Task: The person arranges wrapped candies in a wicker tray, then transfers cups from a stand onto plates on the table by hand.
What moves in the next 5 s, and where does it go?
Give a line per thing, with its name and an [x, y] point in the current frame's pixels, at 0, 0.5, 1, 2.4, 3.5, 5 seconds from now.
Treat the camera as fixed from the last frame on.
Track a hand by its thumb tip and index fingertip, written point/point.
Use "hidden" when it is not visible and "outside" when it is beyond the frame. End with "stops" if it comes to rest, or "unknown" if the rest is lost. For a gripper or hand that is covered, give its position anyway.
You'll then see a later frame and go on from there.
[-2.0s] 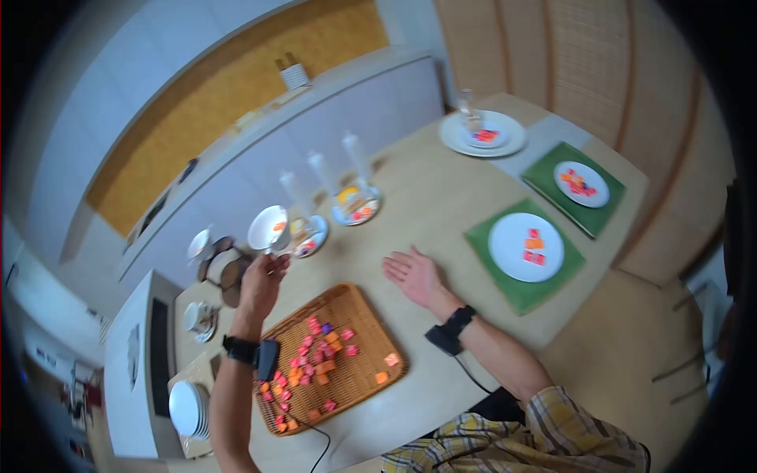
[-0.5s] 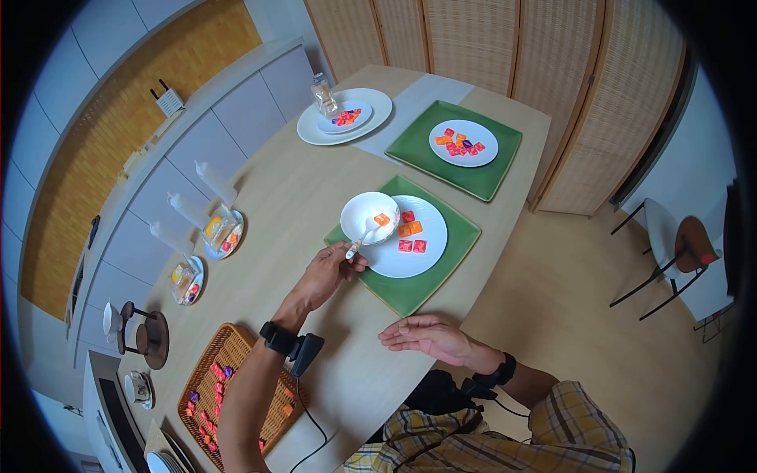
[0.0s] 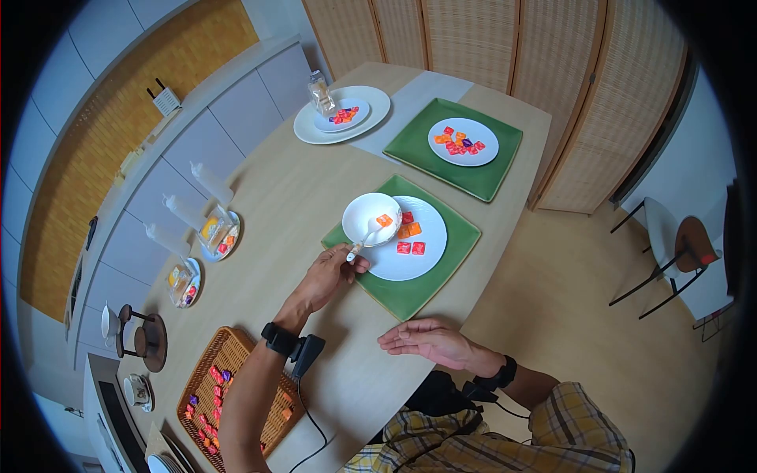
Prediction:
left hand: [347, 246]/[361, 258] [352, 247]/[366, 259] [354, 246]/[365, 259] [182, 361]/[183, 348] [191, 438]/[190, 431] [189, 440]/[189, 433]
right hand: [404, 333]/[389, 339] [404, 334]/[392, 340] [404, 337]/[388, 340] [199, 355]/[196, 350] [104, 350]/[107, 347] [110, 333]/[117, 338]

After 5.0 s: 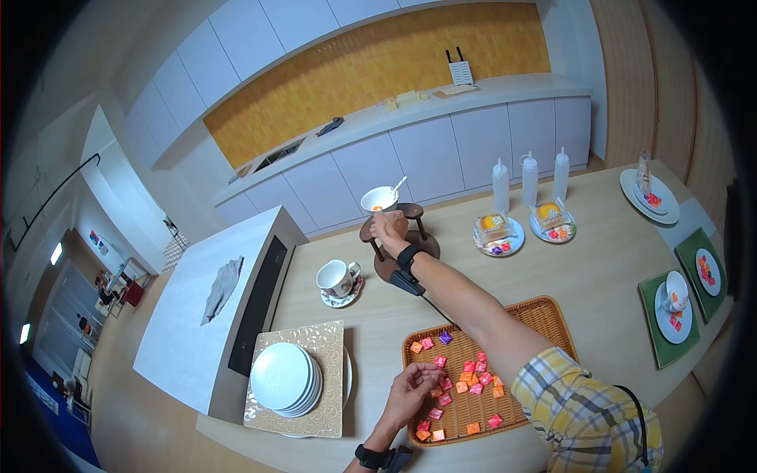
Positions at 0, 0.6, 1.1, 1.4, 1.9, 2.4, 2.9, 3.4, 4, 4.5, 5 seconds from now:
white floral teacup with spoon and orange candy: [380, 201] [419, 223] [564, 272] [638, 289] [711, 250] [721, 251] [719, 258] stops
left hand: [436, 376]/[438, 368] [439, 359]/[438, 352] [538, 340]/[537, 329] [617, 327]/[612, 300] [677, 295]/[674, 282] [667, 287]/[663, 279] [655, 289]/[652, 281] [652, 294]/[649, 286] [650, 296]/[648, 289] [648, 298]/[645, 292] unknown
right hand: [375, 213]/[376, 222] [439, 235]/[436, 243] [599, 293]/[592, 305] [665, 309]/[658, 321] [722, 271]/[717, 276] [727, 265]/[723, 269] [725, 270]/[722, 275] stops

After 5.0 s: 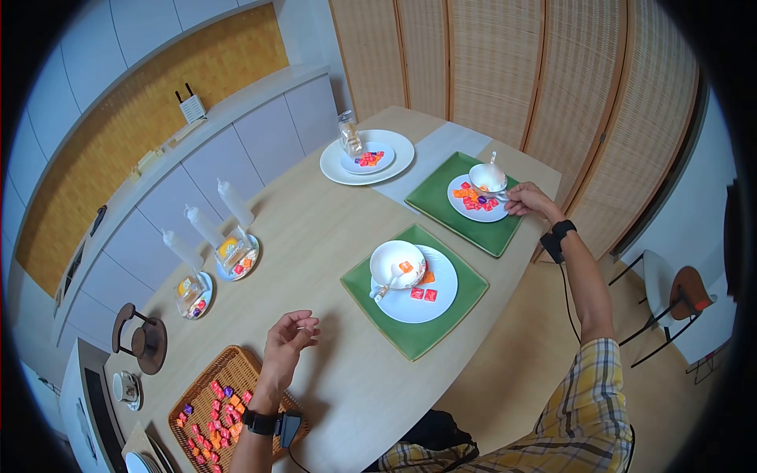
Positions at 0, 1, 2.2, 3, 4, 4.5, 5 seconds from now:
right hand: [509, 193]/[508, 197] [496, 181]/[497, 188] [254, 281]/[253, 281] [285, 297]/[282, 298] stops

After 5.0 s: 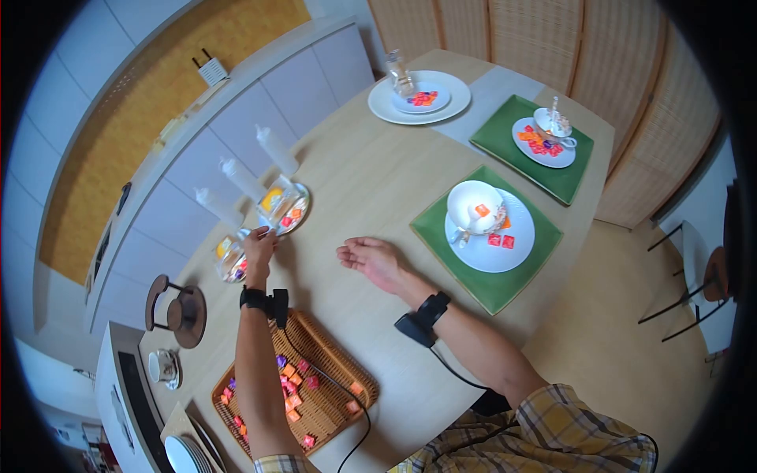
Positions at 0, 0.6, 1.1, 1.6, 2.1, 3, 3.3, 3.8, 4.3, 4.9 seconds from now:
left hand: [273, 230]/[268, 229] [258, 294]/[257, 286] [273, 338]/[274, 330] [261, 346]/[261, 337] [278, 368]/[269, 354] [281, 287]/[273, 275] [309, 291]/[304, 281] [291, 312]/[287, 303] [246, 350]/[253, 341] [239, 361]/[248, 352]
right hand: [352, 245]/[347, 244] [351, 245]/[347, 244] [352, 244]/[345, 243] [354, 243]/[347, 242] [354, 246]/[347, 244] [353, 248]/[350, 248] [354, 246]/[349, 245] [352, 246]/[346, 246] [351, 248]/[345, 248] [342, 252]/[329, 263]

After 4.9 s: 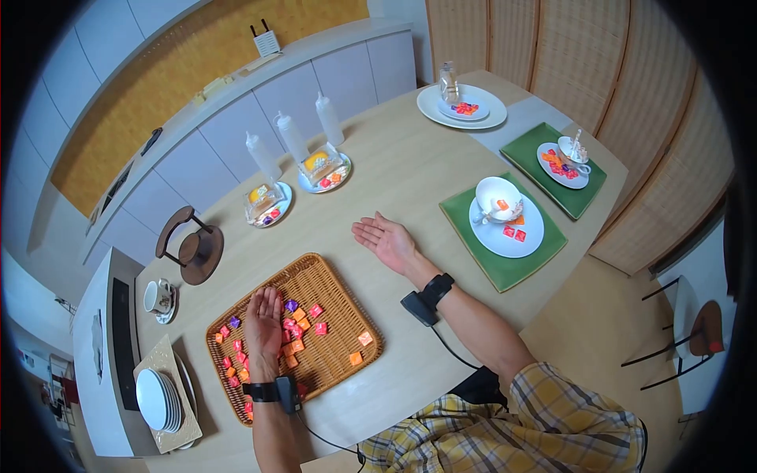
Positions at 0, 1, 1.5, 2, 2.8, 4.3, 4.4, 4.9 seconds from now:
left hand: [252, 296]/[262, 290] [253, 295]/[263, 290] [254, 295]/[264, 289] [254, 295]/[264, 289] [259, 293]/[266, 287] [312, 381]/[309, 372] stops

